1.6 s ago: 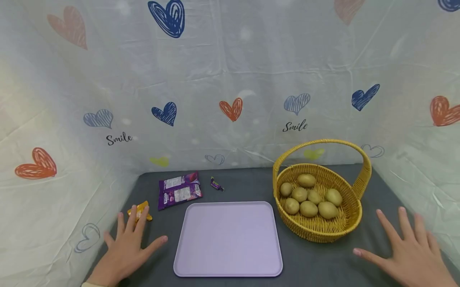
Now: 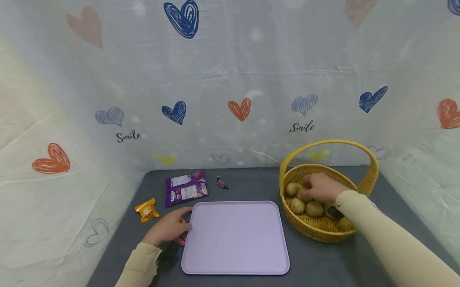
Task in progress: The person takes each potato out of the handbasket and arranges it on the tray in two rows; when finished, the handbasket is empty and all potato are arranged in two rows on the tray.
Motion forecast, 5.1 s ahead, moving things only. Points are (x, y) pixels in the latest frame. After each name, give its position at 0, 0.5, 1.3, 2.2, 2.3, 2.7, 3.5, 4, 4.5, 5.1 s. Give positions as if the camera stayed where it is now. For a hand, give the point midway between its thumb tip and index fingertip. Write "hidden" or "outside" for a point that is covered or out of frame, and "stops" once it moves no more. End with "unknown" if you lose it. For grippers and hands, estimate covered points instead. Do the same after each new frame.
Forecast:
round yellow-brown potato: (304, 195) (304, 195) (303, 190) (225, 210) (216, 210) (208, 214) stops
right hand: (299, 189) (299, 193) (297, 190) (220, 210) (212, 210) (202, 213) (200, 213) (216, 212) (280, 202) (314, 176)

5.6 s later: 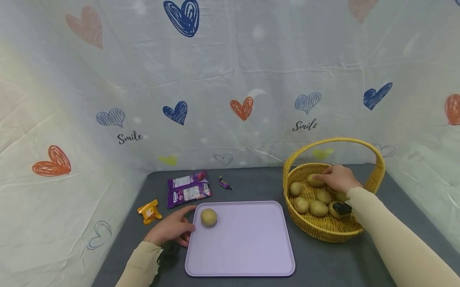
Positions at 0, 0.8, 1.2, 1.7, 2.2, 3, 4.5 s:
oval yellow-brown potato: (316, 180) (315, 183) (313, 181) (304, 188) (273, 204) (232, 213) (231, 216)
right hand: (317, 177) (314, 180) (312, 178) (303, 187) (271, 205) (230, 215) (229, 216)

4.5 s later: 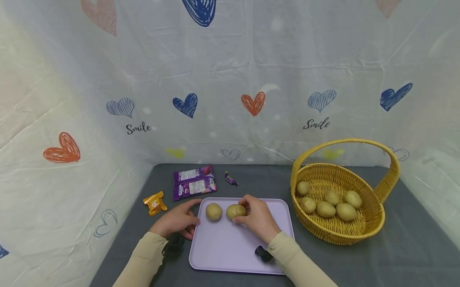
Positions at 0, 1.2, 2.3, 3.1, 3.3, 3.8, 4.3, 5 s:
plump yellow potato: (346, 212) (346, 212) (345, 211) (303, 199) (283, 199) (262, 207) (258, 212) (256, 213)
right hand: (234, 213) (344, 207) (341, 211) (300, 199) (281, 200) (259, 207) (254, 212) (252, 213)

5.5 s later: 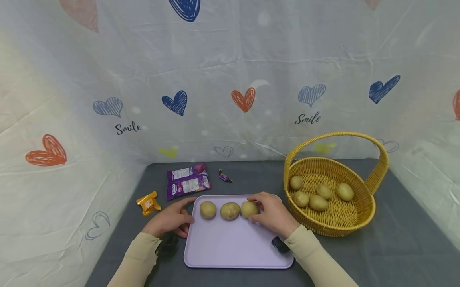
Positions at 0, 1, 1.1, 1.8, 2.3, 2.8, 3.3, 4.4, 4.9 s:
pale yellow potato: (345, 191) (345, 191) (345, 191) (345, 191) (344, 190) (343, 192) (334, 191) (268, 205) (268, 208)
right hand: (246, 209) (252, 208) (257, 207) (339, 192) (340, 190) (339, 191) (330, 189) (265, 205) (265, 208)

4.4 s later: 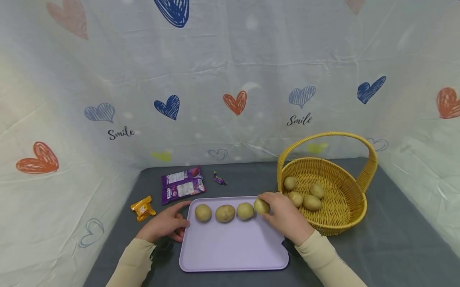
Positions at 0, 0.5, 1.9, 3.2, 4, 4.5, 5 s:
small yellow-brown potato: (317, 191) (317, 191) (317, 191) (318, 191) (300, 189) (247, 212) (204, 232)
right hand: (260, 206) (260, 209) (260, 210) (312, 190) (294, 188) (242, 214) (197, 234)

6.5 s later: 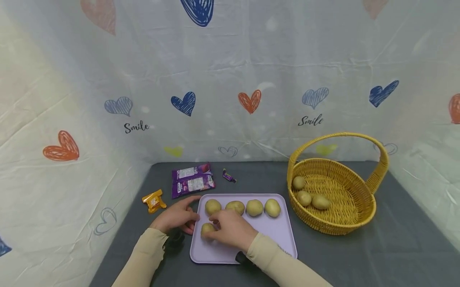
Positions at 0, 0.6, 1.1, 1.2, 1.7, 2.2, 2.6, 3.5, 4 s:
oval yellow-brown potato: (321, 202) (321, 202) (321, 202) (322, 201) (321, 201) (321, 201) (320, 201) (308, 196) (259, 211)
right hand: (207, 232) (282, 206) (321, 199) (320, 199) (319, 201) (319, 201) (318, 201) (306, 196) (257, 212)

